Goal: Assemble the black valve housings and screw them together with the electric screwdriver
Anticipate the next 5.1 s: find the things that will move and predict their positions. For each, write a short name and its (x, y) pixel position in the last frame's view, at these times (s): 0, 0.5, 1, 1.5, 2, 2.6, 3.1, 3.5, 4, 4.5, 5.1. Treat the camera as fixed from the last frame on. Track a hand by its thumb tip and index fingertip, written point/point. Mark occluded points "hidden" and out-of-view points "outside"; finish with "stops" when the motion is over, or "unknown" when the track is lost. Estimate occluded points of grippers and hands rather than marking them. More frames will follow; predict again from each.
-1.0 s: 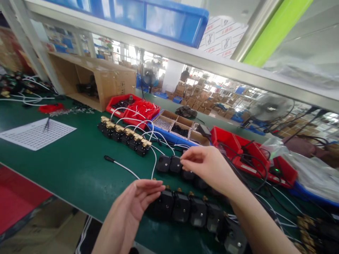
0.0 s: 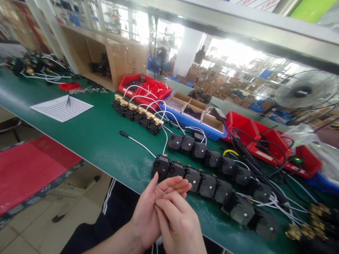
bunch of small silver screws: (150, 203) (140, 201) (127, 183) (127, 181) (129, 183) (134, 189) (138, 194) (138, 194) (137, 193) (140, 194) (154, 202)
small silver screw: hidden (165, 195) (154, 167) (154, 166) hidden hidden hidden hidden hidden hidden hidden
left hand: (161, 173)/(181, 179) (143, 175)/(155, 176) (126, 163)/(138, 160) (125, 162)/(136, 160) (129, 163)/(138, 161) (139, 171)/(152, 175) (140, 172)/(150, 174) (140, 172)/(150, 174) (139, 173)/(149, 175) (143, 172)/(152, 176) (158, 177)/(170, 187)
right hand: (158, 209)/(147, 205) (167, 191)/(165, 196) (156, 170)/(154, 171) (157, 167)/(155, 168) (159, 168)/(157, 167) (138, 196)/(131, 202) (176, 178)/(173, 178) (174, 175)/(172, 170) (174, 174)/(172, 169) (177, 169)/(177, 164) (160, 203)/(151, 211)

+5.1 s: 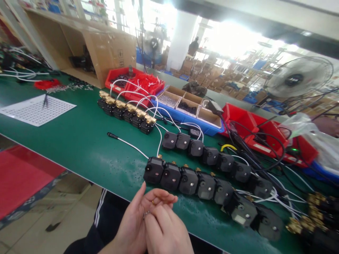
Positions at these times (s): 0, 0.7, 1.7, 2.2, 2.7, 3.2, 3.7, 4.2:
bunch of small silver screws: (146, 214) (153, 219) (156, 218) (164, 221) (172, 225) (174, 225) stops
small silver screw: hidden hidden hidden hidden (204, 205) (205, 185) stops
left hand: (151, 183)/(164, 195) (156, 188)/(167, 197) (159, 187)/(171, 198) (171, 189)/(185, 203) (175, 192)/(188, 204) (176, 193)/(190, 205) (175, 192)/(189, 204) (178, 194)/(190, 206)
right hand: (153, 215)/(145, 223) (188, 184)/(185, 185) (195, 182)/(193, 184) (170, 223)/(159, 230) (209, 210)/(201, 210) (210, 188)/(205, 187) (209, 188)/(203, 185) (210, 187)/(206, 183)

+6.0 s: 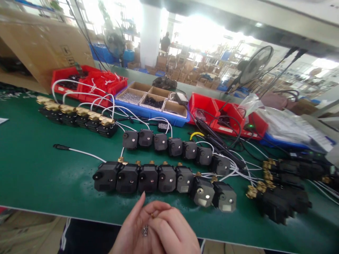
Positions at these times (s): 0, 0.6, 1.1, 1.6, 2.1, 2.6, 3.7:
bunch of small silver screws: (145, 231) (145, 229) (145, 230) (144, 228) (146, 232) (148, 235) (141, 220)
left hand: (152, 195)/(165, 206) (151, 196)/(165, 207) (150, 196)/(164, 207) (153, 197)/(163, 206) (153, 197)/(170, 211) (154, 197)/(170, 212) (146, 194)/(155, 200)
right hand: (158, 222)/(148, 232) (189, 185)/(184, 184) (184, 182)/(183, 186) (189, 221)/(186, 220) (155, 238)/(145, 241) (162, 238)/(152, 245) (201, 204)/(196, 209)

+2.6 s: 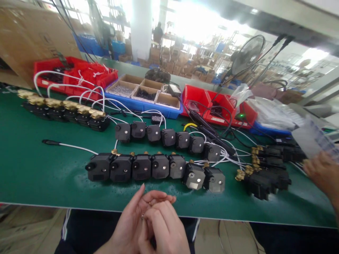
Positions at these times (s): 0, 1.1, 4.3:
bunch of small silver screws: (143, 217) (136, 206) hidden
left hand: (148, 185)/(163, 196) (140, 183)/(149, 187) (180, 187)/(184, 185)
right hand: (156, 218)/(146, 225) (191, 187)/(187, 190) outside/(292, 197)

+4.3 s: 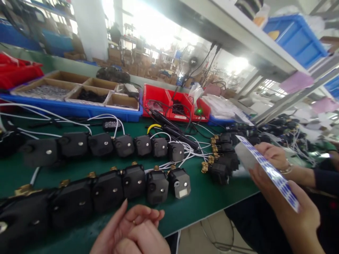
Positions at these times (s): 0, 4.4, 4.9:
right hand: (277, 187)/(242, 181) (181, 190)/(175, 185) (188, 195)/(185, 191)

